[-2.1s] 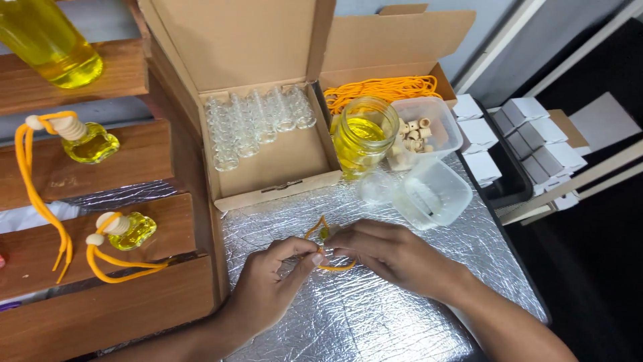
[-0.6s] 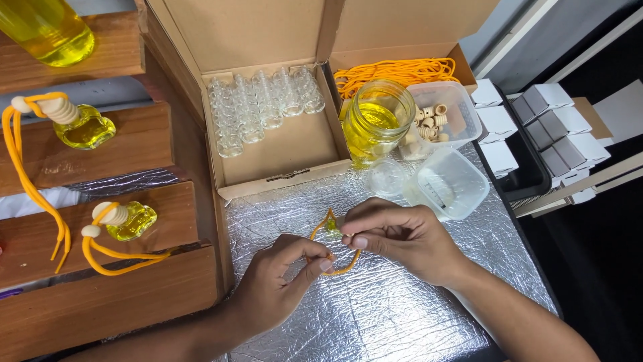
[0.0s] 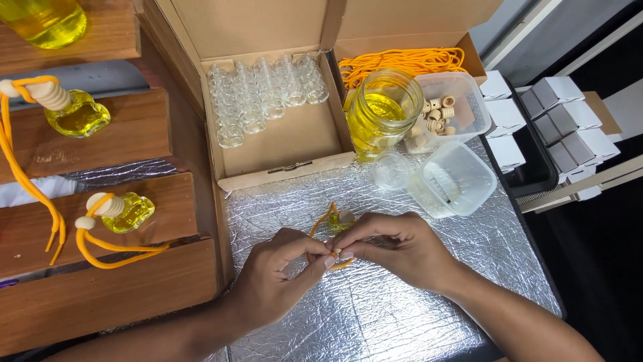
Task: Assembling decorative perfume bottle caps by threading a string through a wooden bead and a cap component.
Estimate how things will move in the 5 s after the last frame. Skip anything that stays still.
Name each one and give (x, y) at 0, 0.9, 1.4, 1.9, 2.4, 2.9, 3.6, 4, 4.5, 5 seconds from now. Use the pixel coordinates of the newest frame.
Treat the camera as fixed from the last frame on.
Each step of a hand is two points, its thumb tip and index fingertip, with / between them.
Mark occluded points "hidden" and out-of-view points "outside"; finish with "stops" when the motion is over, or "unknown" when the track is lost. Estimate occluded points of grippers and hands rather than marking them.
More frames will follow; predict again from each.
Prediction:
small yellow perfume bottle with wooden cap: (341, 220) (341, 220) (341, 220) (341, 220) (341, 220) (341, 220) (338, 228) (327, 234) (323, 237) (322, 237)
orange cord: (337, 264) (332, 264) (321, 217) (318, 220) (357, 235) (361, 249) (341, 277) (370, 262) (385, 271) (358, 258)
small round wooden bead: (336, 251) (334, 255) (333, 257) hidden hidden hidden hidden (350, 243) (348, 242) (346, 252)
left hand: (331, 262)/(334, 259) (326, 259)/(326, 261) (326, 262)/(329, 239) (333, 266)/(330, 254) (332, 254)/(330, 246) (327, 249)/(323, 240) (329, 262)/(338, 264) (325, 256)/(332, 212) (325, 250)/(327, 234) (319, 249)/(328, 230)
right hand: (348, 259)/(339, 243) (338, 267)/(332, 255) (340, 271)/(336, 258) (340, 261)/(334, 254) (401, 224)/(396, 219) (403, 238)/(393, 227) (351, 231)/(338, 222) (344, 236)/(329, 214) (356, 250)/(347, 256) (352, 252)/(356, 267)

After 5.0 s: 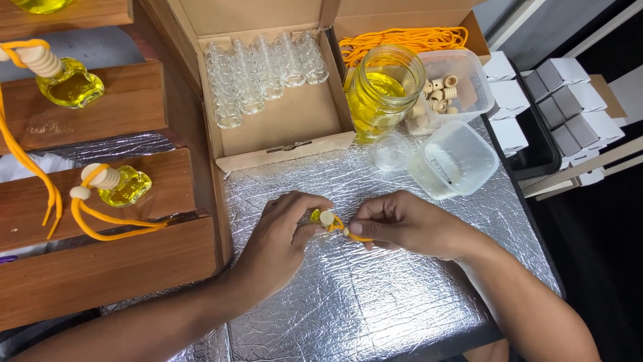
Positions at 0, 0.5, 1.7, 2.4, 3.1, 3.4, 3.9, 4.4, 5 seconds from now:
orange cord: (358, 237) (343, 211) (337, 219) (360, 220) (357, 223) (358, 221) (346, 227) (334, 224) (404, 279)
small round wooden bead: (346, 231) (352, 213) (340, 216) (348, 219) (333, 223) (334, 224) (332, 220) stops
left hand: (319, 230)/(328, 210) (321, 224)/(327, 211) (321, 227)/(325, 212) (319, 226)/(326, 214) (327, 232)/(335, 218) (328, 234)/(337, 220) (323, 228)/(336, 215) (322, 228)/(330, 213) (318, 226)/(327, 215)
right hand: (352, 231)/(355, 246) (355, 219)/(353, 223) (347, 219)/(336, 223) (360, 230)/(357, 234) (348, 231)/(343, 239) (356, 232)/(353, 242) (353, 225)/(351, 239) (344, 218)/(340, 230) (339, 225)/(330, 228)

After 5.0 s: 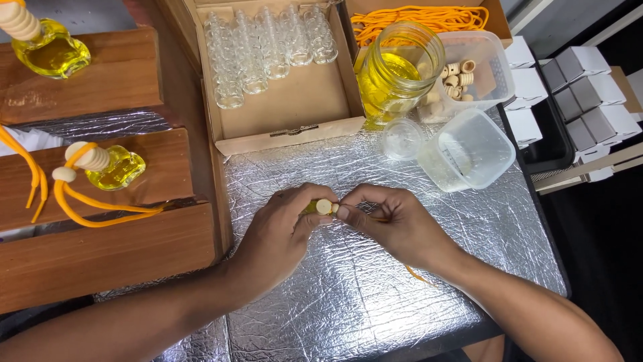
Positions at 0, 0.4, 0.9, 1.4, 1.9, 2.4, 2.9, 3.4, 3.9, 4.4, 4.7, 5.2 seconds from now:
small yellow perfume bottle with wooden cap: (318, 207) (322, 202) (337, 193) (330, 214) (337, 204) (336, 201) (336, 204) (336, 207) (337, 209) (337, 204) (339, 205) (341, 190)
orange cord: (412, 274) (362, 234) (336, 251) (332, 255) (314, 251) (295, 209) (293, 211) (293, 211) (280, 281) (277, 283) (274, 280) (301, 179)
small round wooden bead: (336, 208) (327, 211) (321, 200) (323, 200) (326, 199) (323, 200) (325, 203) (326, 205) (328, 200) (329, 200) (331, 202) (334, 185)
left hand: (323, 216)/(332, 204) (317, 206)/(331, 197) (302, 195)/(317, 175) (329, 213)/(326, 213) (324, 205)/(329, 201) (317, 214)/(316, 219) (318, 208)/(326, 207) (317, 212)/(324, 223) (317, 204)/(325, 213) (317, 205)/(329, 209) (320, 205)/(330, 208) (283, 180)/(302, 156)
right hand: (344, 215)/(335, 218) (347, 197)/(340, 204) (346, 208)/(333, 198) (334, 226)/(328, 205) (343, 215)/(337, 195) (343, 212)/(339, 192) (340, 216)/(337, 197) (341, 219)/(339, 199) (346, 216)/(339, 196) (343, 214)/(335, 193) (347, 212)/(340, 195) (347, 201)/(347, 181)

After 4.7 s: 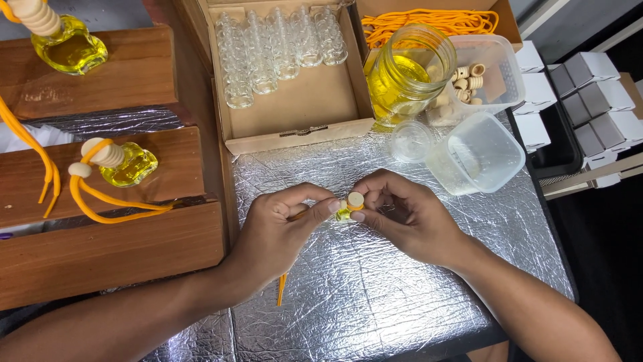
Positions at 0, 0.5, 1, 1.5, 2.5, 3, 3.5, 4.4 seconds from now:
small yellow perfume bottle with wooden cap: (350, 207) (352, 192) (347, 204) (346, 204) (351, 184) (347, 175) (337, 159) (336, 161)
orange cord: (283, 282) (312, 181) (295, 216) (299, 218) (285, 176) (289, 172) (286, 160) (281, 166)
small round wooden bead: (343, 204) (345, 187) (338, 201) (337, 204) (343, 181) (339, 174) (328, 153) (327, 160)
left hand: (331, 207)/(340, 210) (295, 182)/(315, 158) (329, 212)/(329, 215) (326, 213)/(332, 219) (338, 241)/(347, 242) (341, 232)/(343, 192) (332, 226)/(322, 166) (337, 225)/(318, 170)
right hand: (357, 215)/(351, 198) (358, 203)/(358, 184) (352, 215)/(348, 197) (353, 212)/(345, 194) (354, 196)/(358, 180) (355, 191)/(356, 168) (352, 193)/(351, 153) (347, 203)/(347, 159)

